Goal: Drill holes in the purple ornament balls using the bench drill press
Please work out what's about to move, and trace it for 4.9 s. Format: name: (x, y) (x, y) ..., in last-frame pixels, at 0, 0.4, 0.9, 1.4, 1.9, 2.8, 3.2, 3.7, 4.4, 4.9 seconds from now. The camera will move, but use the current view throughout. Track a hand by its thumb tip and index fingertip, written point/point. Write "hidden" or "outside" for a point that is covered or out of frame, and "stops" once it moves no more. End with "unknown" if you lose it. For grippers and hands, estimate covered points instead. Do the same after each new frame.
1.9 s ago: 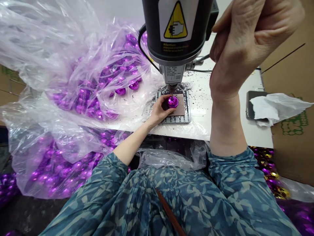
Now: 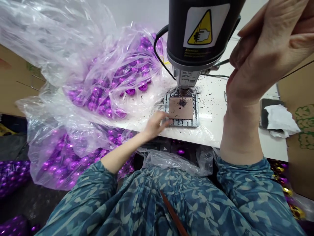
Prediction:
drill press feed lever: (224, 62) (226, 61) (227, 64) (231, 65) (226, 71) (218, 78) (228, 64) (226, 62) (230, 62) (232, 65)
purple ornament ball: (143, 87) (146, 83) (172, 101) (182, 106) (183, 105) (183, 105) (180, 115) hidden hidden hidden
purple ornament ball: hidden hidden (155, 81) (155, 81) (155, 81) (155, 81) (155, 81) (152, 82) (150, 83) (179, 103)
left hand: (170, 122)/(170, 118) (150, 88)/(148, 81) (172, 103)/(168, 95) (182, 111)/(179, 99) (183, 113)/(180, 100) (183, 113)/(180, 100) (183, 123)/(176, 110) (156, 88)/(154, 90) (150, 82)/(149, 77) (180, 104)/(176, 95)

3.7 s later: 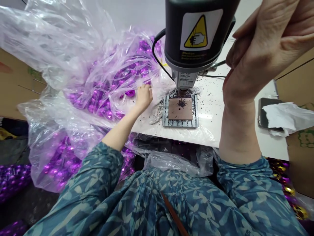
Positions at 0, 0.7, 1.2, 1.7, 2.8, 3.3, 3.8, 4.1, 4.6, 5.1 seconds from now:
drill press feed lever: (221, 64) (225, 64) (227, 67) (226, 68) (219, 76) (221, 64) (222, 62) (224, 64) (226, 67) (226, 68)
purple ornament ball: (151, 84) (149, 85) (178, 104) (182, 107) (181, 107) (183, 158) hidden hidden hidden hidden
purple ornament ball: hidden hidden (149, 82) (149, 82) (149, 82) (149, 82) (146, 80) (153, 86) (177, 103) (181, 106)
left hand: (155, 90)/(153, 91) (149, 84)/(148, 79) (179, 105)/(175, 97) (183, 113)/(179, 101) (184, 113)/(179, 101) (175, 134)/(175, 127) (151, 82)/(149, 79) (154, 83)/(151, 83) (178, 107)/(172, 99) (182, 113)/(178, 101)

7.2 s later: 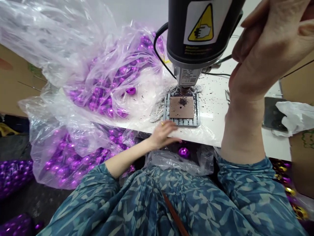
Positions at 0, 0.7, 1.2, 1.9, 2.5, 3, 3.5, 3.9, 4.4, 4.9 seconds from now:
drill press feed lever: (226, 58) (229, 57) (229, 60) (231, 62) (228, 65) (223, 71) (221, 75) (227, 63) stops
purple ornament ball: hidden hidden (163, 98) (180, 103) (182, 104) (182, 104) (182, 104) (178, 118) hidden hidden
purple ornament ball: (131, 91) (131, 91) (131, 91) (131, 91) (131, 91) (131, 91) (131, 91) (131, 91) (130, 90) (137, 86)

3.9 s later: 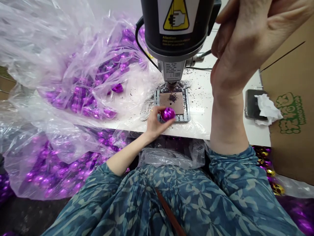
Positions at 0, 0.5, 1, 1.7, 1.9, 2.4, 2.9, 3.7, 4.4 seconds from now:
drill press feed lever: (207, 53) (206, 51) (207, 51) (210, 54) (210, 55) (209, 56) (206, 63) (207, 55) (204, 50)
purple ornament ball: (118, 88) (116, 88) (123, 83) (168, 97) (170, 98) (173, 100) (173, 100) (171, 101) hidden
left hand: (175, 120)/(167, 109) (126, 89)/(126, 88) (129, 83)/(125, 78) (168, 103)/(164, 92) (170, 104)/(165, 94) (175, 107)/(170, 96) (174, 108)/(169, 96) (174, 106)/(165, 98) (126, 80)/(127, 76)

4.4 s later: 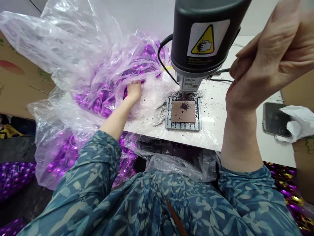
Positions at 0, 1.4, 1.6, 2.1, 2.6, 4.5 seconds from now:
drill press feed lever: (225, 71) (230, 75) (229, 75) (225, 79) (222, 83) (227, 65)
purple ornament ball: (137, 83) (182, 109) (183, 109) (184, 109) (183, 109) hidden
left hand: (141, 88)/(142, 84) (185, 113)/(182, 104) (187, 114)/(184, 103) (186, 114)/(184, 103) (187, 114)/(183, 103) (142, 89)/(140, 89)

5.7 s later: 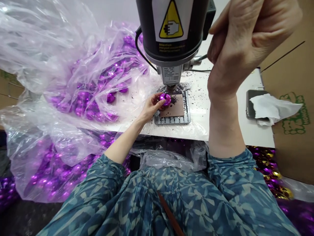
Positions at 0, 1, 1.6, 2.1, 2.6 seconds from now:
drill press feed lever: (204, 57) (201, 65) (202, 69) (201, 56) hidden
purple ornament ball: (165, 100) (172, 103) (172, 102) (168, 108) hidden
left hand: (167, 99)/(164, 95) (175, 109)/(170, 96) (175, 108)/(170, 97) (174, 113)/(166, 104) (138, 99)/(138, 97)

